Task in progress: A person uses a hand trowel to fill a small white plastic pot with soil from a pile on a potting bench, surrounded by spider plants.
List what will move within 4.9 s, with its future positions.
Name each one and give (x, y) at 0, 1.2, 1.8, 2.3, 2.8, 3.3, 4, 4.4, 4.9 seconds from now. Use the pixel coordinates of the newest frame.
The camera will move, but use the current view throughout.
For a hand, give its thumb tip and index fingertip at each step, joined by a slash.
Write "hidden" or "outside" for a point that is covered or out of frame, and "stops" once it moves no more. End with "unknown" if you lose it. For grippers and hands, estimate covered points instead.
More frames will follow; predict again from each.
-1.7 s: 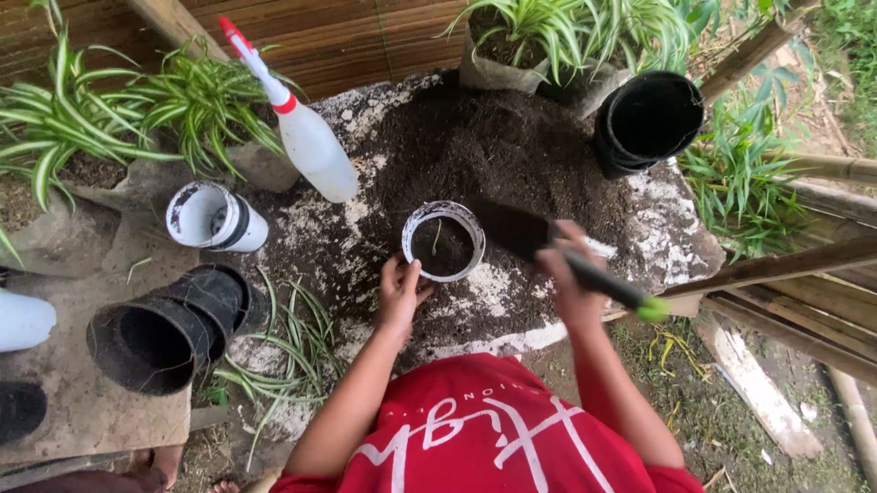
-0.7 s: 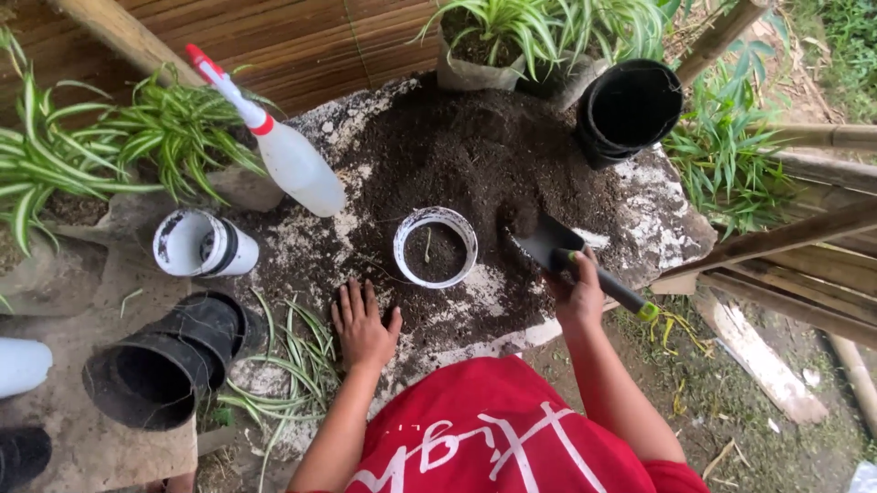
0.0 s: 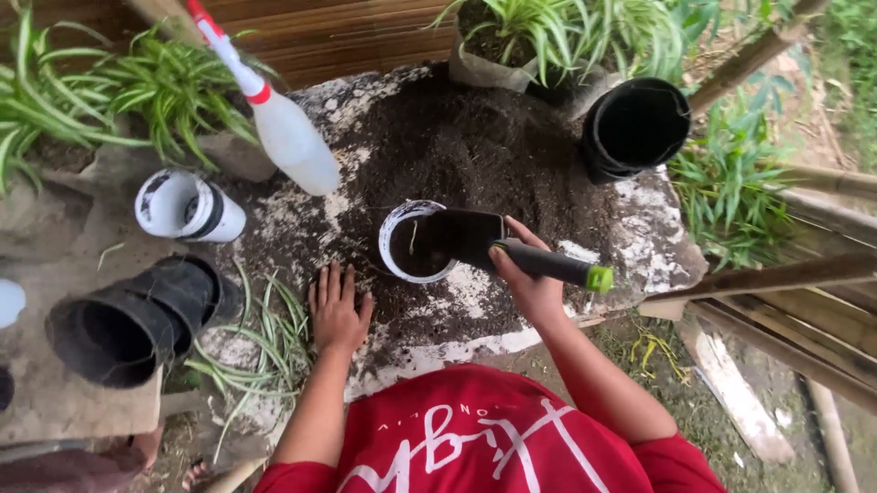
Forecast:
black hand trowel with green-tipped handle: (510, 252) (584, 302) (565, 260) (500, 252) (574, 253) (569, 272) (513, 249) (464, 271) (591, 265)
small white plastic pot with wire hanger: (418, 242) (418, 242) (418, 242) (418, 242) (418, 242) (412, 248) (407, 248) (409, 249) (398, 245)
left hand: (367, 290)/(351, 265) (369, 289)/(351, 266) (369, 291)/(351, 268) (369, 293)/(351, 268) (420, 271)/(400, 256) (378, 248)/(382, 227) (398, 269)/(399, 251) (403, 276)/(368, 259) (371, 259)/(361, 229)
right hand: (483, 255)/(500, 220) (586, 296)/(589, 293) (570, 255)/(577, 235) (490, 252)/(502, 222) (560, 253)/(586, 224) (561, 266)/(579, 255) (502, 254)/(517, 218) (455, 282)/(449, 253) (586, 261)/(607, 249)

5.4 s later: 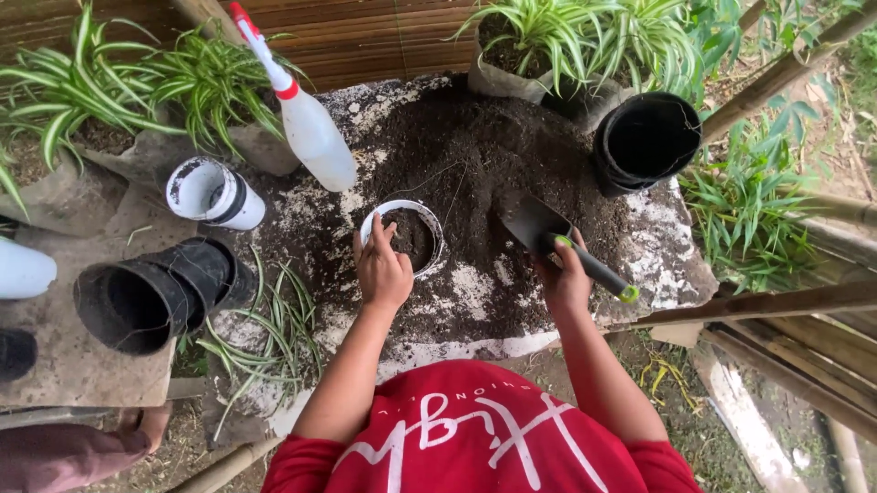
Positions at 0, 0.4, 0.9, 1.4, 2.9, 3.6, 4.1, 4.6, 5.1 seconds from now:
black hand trowel with green-tipped handle: (562, 244) (528, 235) (484, 266) (474, 268) (583, 283) (520, 268) (479, 270) (550, 235) (524, 250)
small white plastic pot with wire hanger: (403, 240) (401, 240) (401, 240) (400, 244) (417, 251) stops
left hand: (398, 255)/(378, 214) (394, 256)/(370, 218) (398, 257)/(387, 229) (390, 265)/(387, 233) (434, 285)/(433, 282) (431, 275)/(405, 239) (415, 282)/(395, 239) (422, 286)/(402, 268) (429, 297)/(397, 263)
right hand: (557, 242)/(574, 229) (519, 236)/(533, 209) (474, 285)/(475, 254) (466, 281)/(465, 251) (573, 277)/(595, 265) (510, 278)/(530, 241) (474, 279)/(473, 247) (541, 235)/(566, 212) (489, 270)/(489, 253)

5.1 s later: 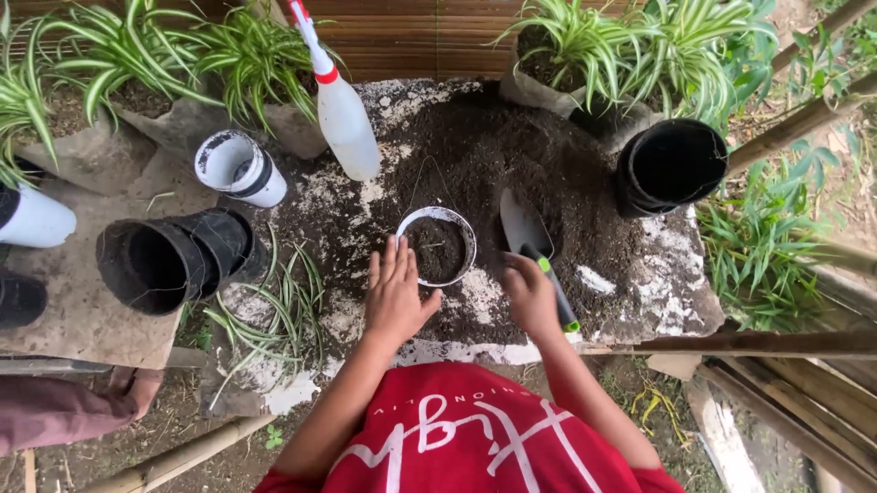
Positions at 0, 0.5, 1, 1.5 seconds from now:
left hand: (440, 292)/(412, 255) (439, 309)/(415, 245) (421, 303)/(417, 232) (398, 287)/(418, 247)
right hand: (501, 273)/(502, 257) (431, 310)/(438, 249) (416, 309)/(425, 230) (427, 302)/(428, 255)

